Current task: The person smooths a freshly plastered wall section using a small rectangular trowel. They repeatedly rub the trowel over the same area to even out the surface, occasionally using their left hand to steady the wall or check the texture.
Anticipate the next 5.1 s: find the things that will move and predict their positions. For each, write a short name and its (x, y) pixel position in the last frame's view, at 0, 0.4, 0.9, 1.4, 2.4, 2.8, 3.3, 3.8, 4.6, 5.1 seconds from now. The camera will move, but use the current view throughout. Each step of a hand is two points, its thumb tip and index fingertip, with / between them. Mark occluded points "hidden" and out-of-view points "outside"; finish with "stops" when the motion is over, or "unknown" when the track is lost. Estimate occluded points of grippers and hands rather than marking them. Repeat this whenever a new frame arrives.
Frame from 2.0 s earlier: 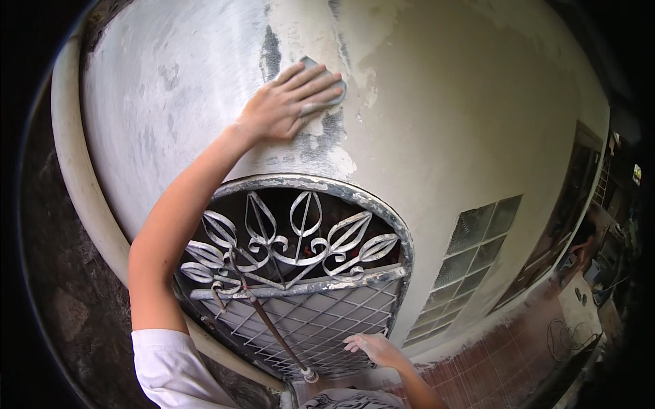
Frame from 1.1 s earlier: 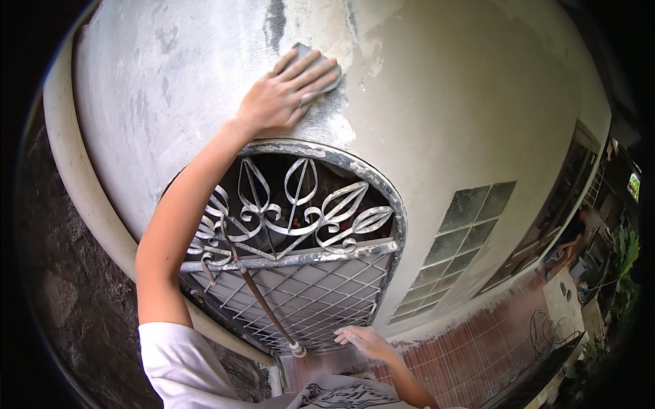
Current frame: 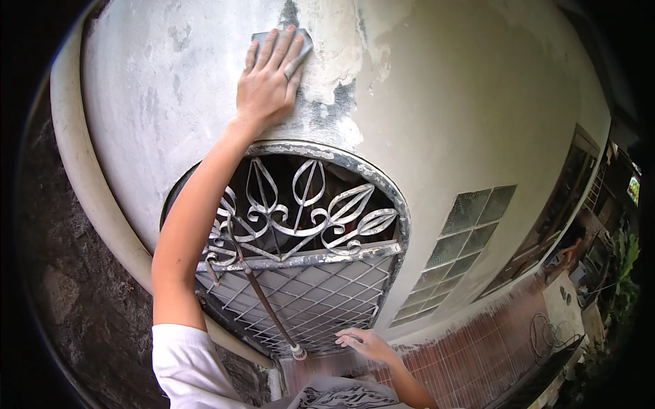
small gray rectangular smoothing pad: (283, 51) (336, 84) (324, 73) (398, 182) (418, 313) (440, 290) (405, 282) (403, 183) (315, 86) (374, 41)
left hand: (301, 69)/(306, 37) (337, 110)/(353, 80) (337, 92)/(338, 60) (387, 202)/(409, 179) (412, 306)/(405, 304) (417, 288)/(409, 275) (406, 297)/(403, 286) (346, 293)/(352, 280) (295, 306)/(299, 293) (296, 306)/(300, 293)
right hand: (344, 338)/(337, 333) (346, 344)/(341, 338) (354, 346)/(349, 340) (381, 339)/(373, 335) (422, 315)/(418, 323) (437, 299)/(432, 292) (398, 286)/(391, 281) (388, 195)/(400, 165) (302, 114)/(294, 79) (330, 56)/(342, 23)

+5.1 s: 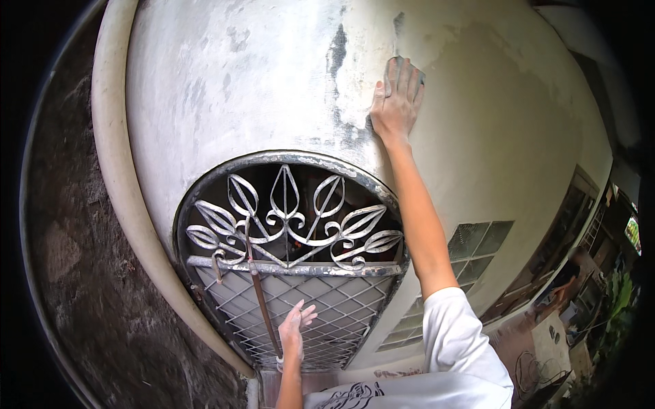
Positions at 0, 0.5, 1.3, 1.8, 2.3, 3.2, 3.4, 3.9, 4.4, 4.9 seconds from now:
small gray rectangular smoothing pad: (404, 78) (404, 68) (372, 10) outside outside outside (323, 23) (312, 36) (339, 29) (338, 12)
left hand: (297, 312)/(301, 301) (300, 316)/(305, 307) (313, 314)/(316, 306) (331, 297)/(334, 290) (321, 296)/(324, 288) (324, 295)/(327, 287) (327, 293)/(331, 284) (331, 293)/(334, 285) (332, 297)/(335, 288) (342, 300)/(346, 291)
right hand: (364, 86)/(379, 58) (375, 68)/(396, 46) (360, 22)/outside outside outside (339, 7)/outside (331, 39)/(309, 20) (318, 55)/(297, 34) (332, 56)/(316, 31) (325, 33)/(315, 9)

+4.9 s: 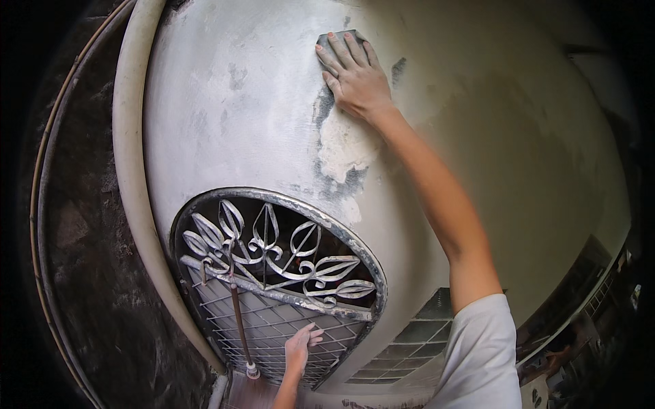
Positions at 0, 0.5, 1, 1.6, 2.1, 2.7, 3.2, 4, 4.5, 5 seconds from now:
small gray rectangular smoothing pad: (342, 52) (340, 203) (350, 370) (369, 351) (346, 123) (337, 95) (339, 21) (343, 15) (341, 122) (358, 256)
left hand: (305, 331)/(312, 324) (313, 342)/(321, 335) (344, 363)/(359, 362) (358, 359)/(375, 342) (353, 142)/(359, 109) (350, 112)/(349, 78) (351, 34)/(347, 5) (353, 29)/(353, 1) (339, 137)/(350, 112) (340, 255)/(359, 255)
right hand: (326, 74)/(318, 48) (336, 232)/(325, 206) (352, 369)/(345, 365) (380, 369)/(372, 365) (357, 374)/(351, 368) (357, 380)/(352, 375) (362, 381)/(357, 373) (331, 377)/(328, 370) (312, 379)/(310, 371) (359, 290)/(385, 255)

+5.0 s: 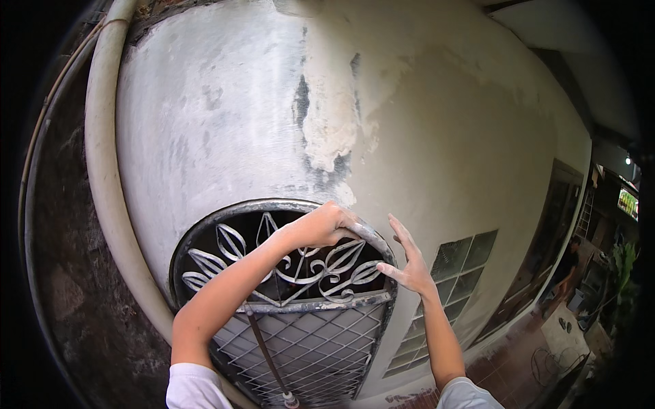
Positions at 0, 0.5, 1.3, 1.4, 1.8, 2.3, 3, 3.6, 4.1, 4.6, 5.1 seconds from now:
small gray rectangular smoothing pad: (365, 233) (399, 132) (348, 6) (347, 3) (344, 7) (344, 38) (316, 72) (334, 53) (306, 130) (304, 86) (305, 69)
left hand: (349, 238)/(366, 232) (359, 112)/(348, 79) (315, 44)/(307, 21) (314, 47)/(305, 23) (311, 55)/(309, 31) (275, 66)/(275, 43) (220, 140)/(216, 115) (185, 191)/(175, 171) (180, 198)/(168, 180) (180, 199)/(167, 181) (254, 157)/(247, 128)
right hand: (378, 263)/(388, 224) (400, 157)/(394, 136) (326, 15)/outside (326, 11)/outside (324, 23)/outside (326, 51)/(329, 26) (304, 93)/(298, 67) (324, 75)/(321, 48) (290, 146)/(290, 116) (285, 103)/(291, 72) (284, 87)/(294, 57)

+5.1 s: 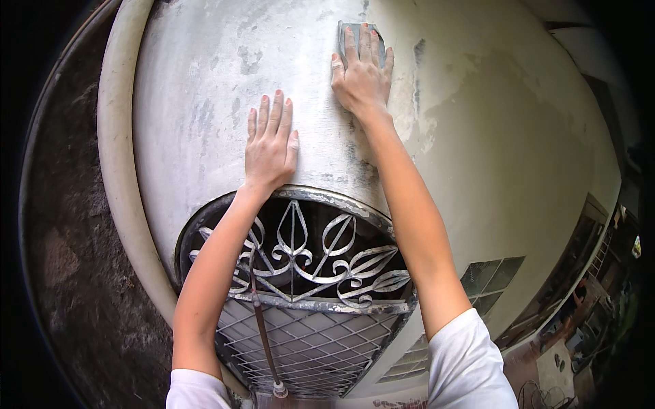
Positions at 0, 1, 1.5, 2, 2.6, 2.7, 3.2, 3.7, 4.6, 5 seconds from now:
small gray rectangular smoothing pad: (361, 46) (361, 105) (360, 63) (362, 73) (380, 90) (378, 112) (413, 61) (415, 74) (350, 287) (343, 369)
left hand: (289, 135)/(285, 101) (283, 147)/(292, 115) (288, 155)/(291, 123) (292, 127)/(301, 95) (288, 137)/(296, 105) (289, 138)/(297, 106) (288, 138)/(296, 106) (292, 146)/(302, 114) (287, 203)/(285, 174) (327, 360)/(340, 356)
right hand: (334, 62)/(349, 31) (336, 116)/(351, 83) (331, 77)/(352, 46) (331, 83)/(355, 53) (349, 103)/(372, 74) (349, 126)/(369, 94) (394, 76)/(405, 46) (391, 83)/(405, 52) (350, 304)/(349, 287) (349, 366)/(344, 364)

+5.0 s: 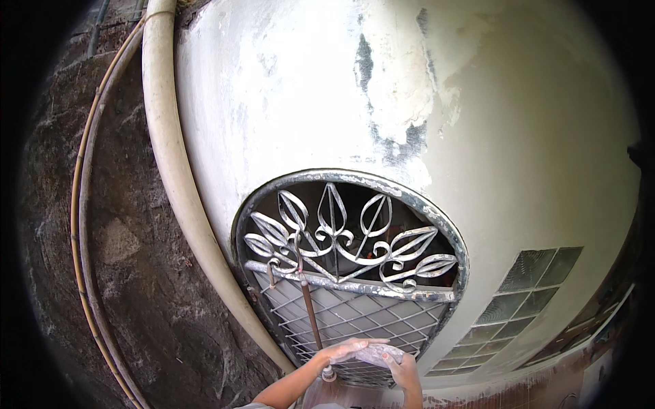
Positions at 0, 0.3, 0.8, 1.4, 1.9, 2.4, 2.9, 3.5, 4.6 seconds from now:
small gray rectangular smoothing pad: (379, 355) (387, 329) (410, 78) (403, 69) (391, 53) (391, 32) (391, 2) (385, 202) (419, 310)
left hand: (364, 343)/(381, 342) (382, 335)/(387, 327) (407, 98)/(428, 63) (424, 76)/(411, 43) (415, 62)/(399, 33) (414, 43)/(398, 17) (419, 15)/outside (391, 211)/(396, 184) (369, 180)/(375, 159)
right hand: (384, 352)/(381, 350) (400, 338)/(401, 331) (422, 337)/(416, 334) (435, 342)/(429, 339) (438, 340)/(430, 336) (426, 339)/(419, 335) (419, 354)/(412, 350) (396, 363)/(390, 357) (413, 313)/(420, 313)

